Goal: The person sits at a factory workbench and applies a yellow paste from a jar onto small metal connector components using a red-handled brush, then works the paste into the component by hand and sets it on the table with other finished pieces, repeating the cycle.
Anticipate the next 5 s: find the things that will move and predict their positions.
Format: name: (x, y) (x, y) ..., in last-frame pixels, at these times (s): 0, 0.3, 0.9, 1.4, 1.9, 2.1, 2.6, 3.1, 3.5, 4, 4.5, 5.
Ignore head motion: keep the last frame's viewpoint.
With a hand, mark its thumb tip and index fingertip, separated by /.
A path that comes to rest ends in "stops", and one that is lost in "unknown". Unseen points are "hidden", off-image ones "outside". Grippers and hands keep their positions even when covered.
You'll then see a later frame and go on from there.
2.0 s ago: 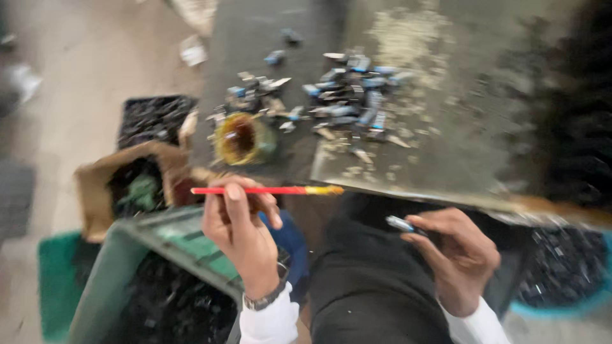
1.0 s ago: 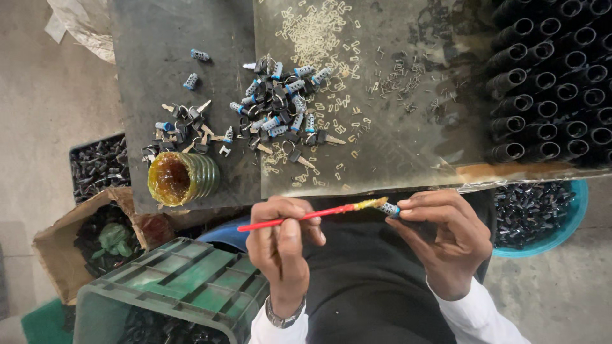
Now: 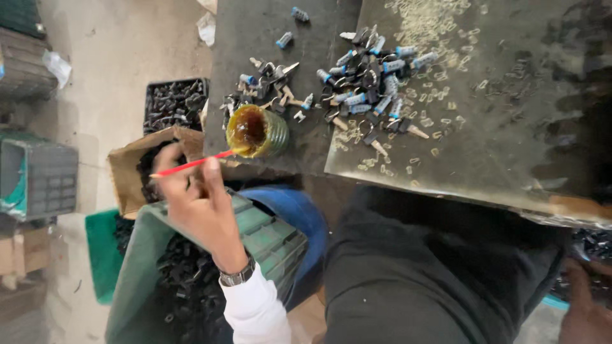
red-handled brush: (203, 162) (201, 164) (201, 164) (201, 164) (201, 164) (201, 164) (201, 164) (201, 164) (201, 164) (204, 161) (202, 175) (358, 195)
grey and blue lock cylinder with keys: (382, 105) (382, 105) (382, 114) (474, 241) (473, 239) (458, 233) (461, 233) (460, 231) (446, 252) (433, 232) (425, 226) (439, 222)
left hand: (197, 169)/(188, 180) (332, 164)/(324, 151) (378, 134)/(363, 133) (447, 216)/(443, 198) (435, 198)/(439, 184) (436, 212)/(436, 205) (454, 232)/(456, 224) (455, 232)/(454, 224) (406, 217)/(407, 215) (203, 159)/(199, 151) (192, 172)/(206, 169) (333, 186)/(344, 186)
right hand: (565, 261)/(576, 262) (587, 262)/outside (424, 238)/(416, 227) (460, 246)/(428, 238) (480, 249)/(455, 237) (463, 249)/(452, 226) (459, 251)/(455, 230) (456, 248)/(460, 224) (453, 259)/(448, 238) (436, 246)/(430, 223) (429, 241)/(423, 219) (445, 237)/(450, 228)

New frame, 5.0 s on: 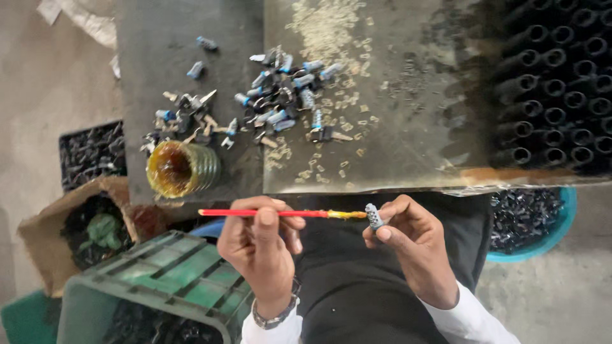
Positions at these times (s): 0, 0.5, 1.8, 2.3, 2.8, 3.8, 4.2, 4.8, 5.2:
red-handled brush: (283, 213) (299, 214) (173, 227) (102, 178) stops
grey and blue lock cylinder with keys: (374, 217) (386, 214) (407, 212) hidden hidden hidden hidden hidden hidden
grey and blue lock cylinder with keys: (318, 119) (318, 119) (318, 119) (318, 119) (318, 124) (395, 234) (397, 227) (396, 222) (389, 213)
left hand: (261, 209)/(274, 205) (286, 213)/(294, 207) (153, 243)/(160, 230) (229, 209)/(222, 205) (324, 135)/(311, 136) (352, 174)/(335, 141) (352, 177)/(336, 146) (353, 197)/(347, 177) (333, 190)/(331, 185)
right hand: (381, 230)/(384, 221) (400, 222)/(396, 218) (420, 223)/(416, 214) (529, 215)/(539, 210) (419, 232)/(436, 220) (398, 240)/(376, 242) (395, 234)/(378, 232) (403, 228)/(379, 226) (394, 221)/(378, 207)

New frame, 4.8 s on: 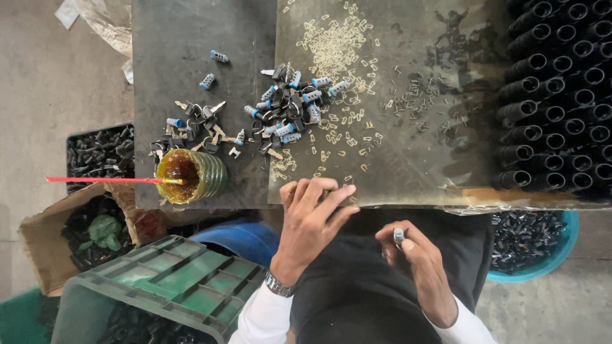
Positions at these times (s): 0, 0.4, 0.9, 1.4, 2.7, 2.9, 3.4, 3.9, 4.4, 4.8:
red-handled brush: (115, 180) (115, 180) (115, 180) (115, 180) (115, 180) (115, 180) (115, 180) (133, 207) (299, 218) (316, 216)
grey and blue lock cylinder with keys: (399, 236) (392, 227) (389, 225) (398, 223) (394, 227) (389, 237) (368, 235) (370, 230) (389, 222) (392, 222)
left hand: (356, 210)/(351, 190) (337, 202)/(336, 197) (373, 230)/(374, 222) (371, 223)/(370, 214) (389, 231)/(385, 223) (382, 241)/(379, 229) (124, 224)/(123, 211) (121, 214)/(127, 205) (264, 216)/(277, 214) (290, 212)/(300, 209)
right hand: (406, 242)/(382, 239) (396, 234)/(381, 220) (399, 234)/(392, 226) (411, 226)/(392, 225) (400, 236)/(394, 227) (394, 243)/(390, 232) (379, 236)/(367, 234) (379, 233)/(368, 223) (399, 227)/(390, 222) (403, 227)/(394, 224)

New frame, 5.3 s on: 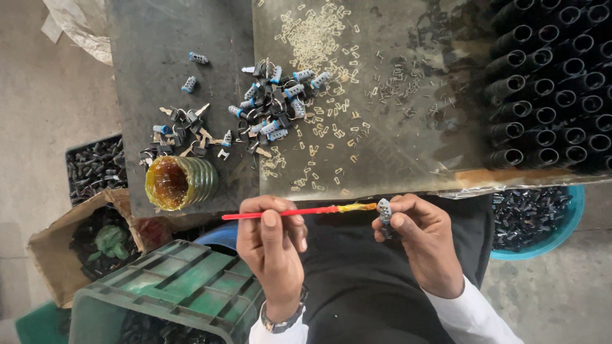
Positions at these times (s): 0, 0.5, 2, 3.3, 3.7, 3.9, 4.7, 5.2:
red-handled brush: (300, 212) (71, 276) (177, 231) stops
grey and blue lock cylinder with keys: (384, 212) (432, 219) hidden hidden hidden hidden hidden hidden
grey and blue lock cylinder with keys: hidden hidden (373, 224) (405, 215) (404, 215) (399, 224) (394, 229) (394, 231)
left hand: (267, 213)/(280, 209) (51, 278)/(72, 266) (310, 172)/(311, 160) (334, 203)/(334, 192) (365, 225)/(363, 217) (389, 226)/(390, 215) (388, 227)/(389, 217) (351, 226)/(356, 218)
right hand: (396, 216)/(389, 212) (440, 224)/(436, 216) (376, 235)/(358, 229) (416, 215)/(386, 218) (406, 227)/(393, 212) (401, 239)/(391, 228) (392, 244)/(389, 227) (399, 242)/(392, 227)

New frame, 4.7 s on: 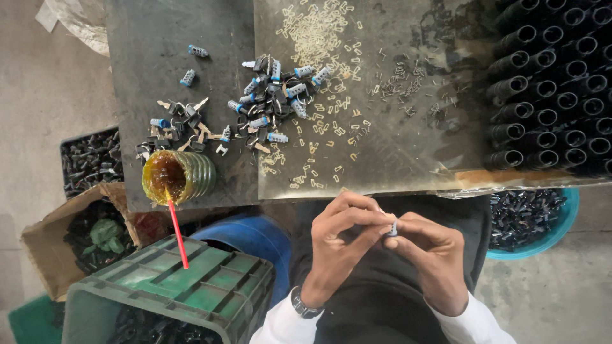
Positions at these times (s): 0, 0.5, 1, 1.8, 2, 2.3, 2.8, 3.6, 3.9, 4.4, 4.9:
red-handled brush: (177, 227) (177, 227) (154, 223) (183, 212) (249, 209) (292, 210) (304, 206) (111, 216) (113, 234) stops
grey and blue lock cylinder with keys: (392, 227) (391, 229) (366, 228) (364, 218) (370, 215) (383, 217) (383, 217) (429, 200) hidden hidden hidden
grey and blue lock cylinder with keys: hidden hidden hidden hidden hidden hidden hidden hidden hidden (290, 76) (248, 116)
left hand: (386, 225)/(388, 215) (349, 223)/(354, 215) (172, 208)/(163, 208) (160, 224)/(178, 212) (218, 214)/(236, 205) (263, 207)/(277, 202) (276, 201)/(288, 200) (100, 216)/(101, 213) (266, 184)/(258, 176) (291, 111)/(303, 88) (254, 118)/(243, 109)
right hand: (389, 242)/(387, 225) (396, 240)/(389, 225) (372, 242)/(361, 225) (369, 235)/(359, 221) (374, 234)/(363, 216) (385, 236)/(374, 215) (385, 235)/(375, 216) (435, 211)/(432, 198) (516, 207)/(521, 199) (458, 203)/(469, 191) (391, 217)/(391, 204)

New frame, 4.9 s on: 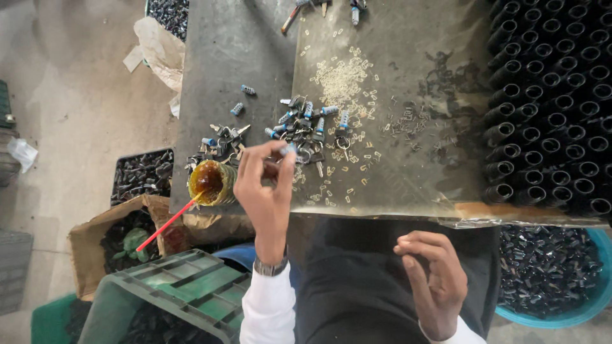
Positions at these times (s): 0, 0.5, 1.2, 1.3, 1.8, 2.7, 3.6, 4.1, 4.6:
grey and blue lock cylinder with keys: (288, 150) (384, 256) (397, 246) (398, 247) (408, 252) (410, 245) (414, 249) (411, 246) (413, 242)
left hand: (292, 152)/(285, 144) (359, 195)/(362, 185) (370, 202)/(373, 183) (376, 211)/(375, 188) (369, 223)/(360, 194) (373, 239)/(370, 232) (399, 249)/(395, 241) (401, 249)/(397, 241) (389, 249)/(389, 240)
right hand: (405, 252)/(405, 239) (390, 254)/(371, 257) (405, 251)/(389, 245) (403, 253)/(390, 246) (417, 255)/(400, 248) (419, 254)/(411, 244) (413, 260)/(423, 248) (411, 259)/(423, 251) (414, 255)/(415, 238)

